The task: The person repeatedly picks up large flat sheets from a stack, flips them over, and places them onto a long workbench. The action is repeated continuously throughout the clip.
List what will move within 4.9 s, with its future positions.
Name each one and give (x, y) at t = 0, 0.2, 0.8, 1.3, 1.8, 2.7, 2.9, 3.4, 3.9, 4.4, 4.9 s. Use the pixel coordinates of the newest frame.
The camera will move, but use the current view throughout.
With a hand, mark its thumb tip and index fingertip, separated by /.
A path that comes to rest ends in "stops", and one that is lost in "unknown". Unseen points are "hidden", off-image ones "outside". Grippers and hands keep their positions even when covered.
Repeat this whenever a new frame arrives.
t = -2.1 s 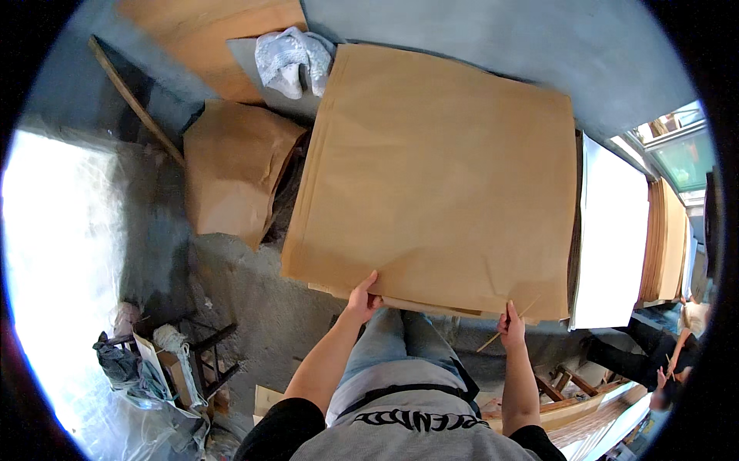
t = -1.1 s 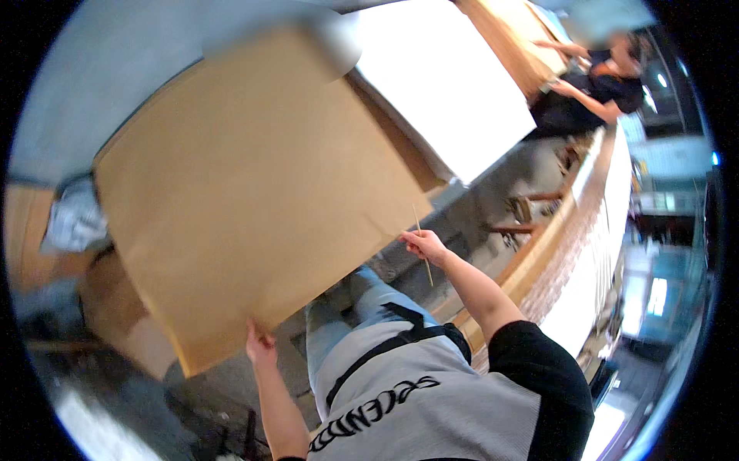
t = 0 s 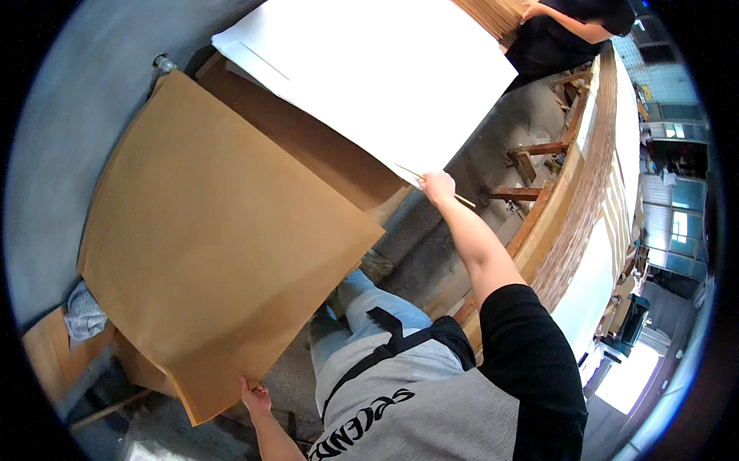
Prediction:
large brown paper sheets: (219, 236) (216, 235) (211, 240) (191, 271) (133, 304) (309, 292) (302, 300) (209, 370) (209, 364) (171, 364) (164, 370)
large white paper sheet: (375, 75) (372, 69) (365, 59) (323, 136) (191, 319) (187, 287) (183, 286) (210, 291) (219, 288) (219, 291) (216, 276)
thin wooden stick: (435, 186) (434, 168) (456, 172) (278, 245) (232, 389) (337, 222) (352, 225) (389, 234) (405, 234) (392, 250) (375, 267)
left hand: (238, 377)/(247, 379) (242, 376)/(249, 375) (250, 371)/(257, 371) (257, 356)/(264, 353) (269, 352)/(277, 349) (261, 381)/(271, 377) (262, 378)/(269, 376) (257, 382)/(264, 374) (255, 381)/(262, 375) (254, 378)/(261, 372) (250, 383)/(260, 380)
right hand: (420, 183)/(424, 181) (423, 180)/(429, 176) (425, 151)/(432, 152) (236, 236)/(245, 232) (239, 390)/(233, 382) (313, 200)/(318, 208) (307, 190)/(313, 196) (368, 206)/(368, 208) (384, 207)/(384, 211) (384, 241)/(389, 248) (352, 258)/(358, 269)

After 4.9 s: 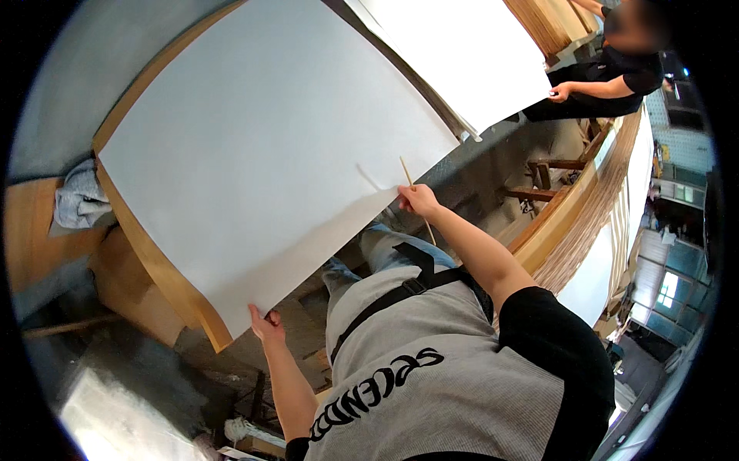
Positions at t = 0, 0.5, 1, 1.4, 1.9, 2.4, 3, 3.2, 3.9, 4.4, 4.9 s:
large brown paper sheets: (156, 263) (167, 262) (254, 22) (624, 217) (691, 322) (616, 387) (605, 283) (594, 275) (595, 269) stops
large white paper sheet: (271, 156) (279, 153) (396, 129) hidden (612, 326) (597, 327) (583, 328) (578, 317) (583, 315) (581, 305) (582, 301)
thin wooden stick: (418, 201) (411, 201) (412, 200) (583, 287) (644, 394) (577, 375) (492, 340) (488, 339) (492, 338) (487, 337) (494, 335)
left hand: (248, 305)/(260, 304) (229, 335)/(240, 333) (71, 224)/(92, 200) unknown
right hand: (399, 187)/(400, 200) (395, 192)/(400, 208) (394, 201)/(389, 211) (575, 286)/(562, 281) (651, 398)/(652, 391) outside (502, 356)/(490, 353) (498, 350)/(487, 348) (503, 345)/(488, 343) (499, 349)/(485, 345) (507, 347)/(490, 345)

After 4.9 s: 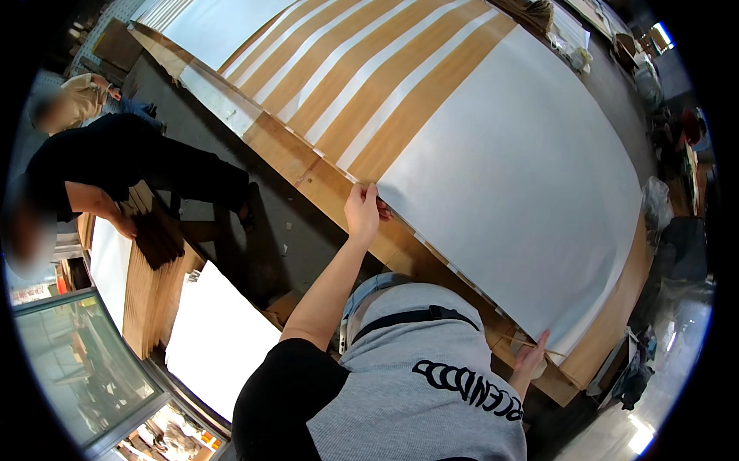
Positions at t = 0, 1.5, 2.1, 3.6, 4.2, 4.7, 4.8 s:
large brown paper sheets: (427, 92) (452, 92) (481, 91) hidden hidden hidden hidden
large white paper sheet: (514, 184) (563, 242) (581, 261) (598, 389) hidden hidden hidden
thin wooden stick: (532, 346) (536, 345) (536, 350) (453, 444) outside outside outside
left hand: (373, 185)/(376, 195) (418, 232)/(423, 232) (412, 227)/(416, 226) (505, 422)/(504, 422) (504, 447)/(502, 446) (508, 443)/(506, 441) (499, 445)/(497, 441)
right hand: (550, 333)/(545, 325) (542, 331)/(536, 325) (542, 339)/(534, 338) (447, 444)/(443, 438) outside outside outside

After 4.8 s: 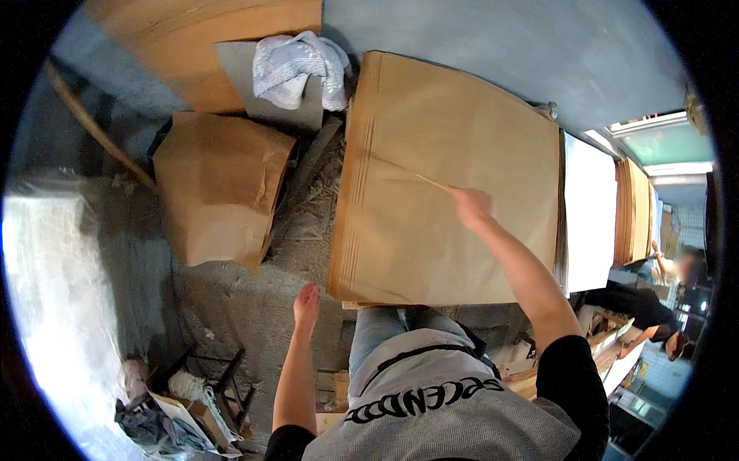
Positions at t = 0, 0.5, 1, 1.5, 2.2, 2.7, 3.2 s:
thin wooden stick: (439, 186) (434, 175) (436, 178) (422, 186) (445, 199) (444, 202) (434, 187)
left hand: (314, 290)/(317, 288) (334, 266)/(328, 259) (354, 287)/(362, 268) (349, 291)/(359, 280) (364, 238)/(357, 232) (366, 245)/(360, 247) (364, 247)/(361, 248)
right hand: (458, 200)/(445, 189) (454, 191)/(443, 181) (460, 197)/(449, 184) (450, 199)/(445, 190) (461, 219)/(453, 206) (459, 222)/(452, 208) (457, 202)/(448, 187)

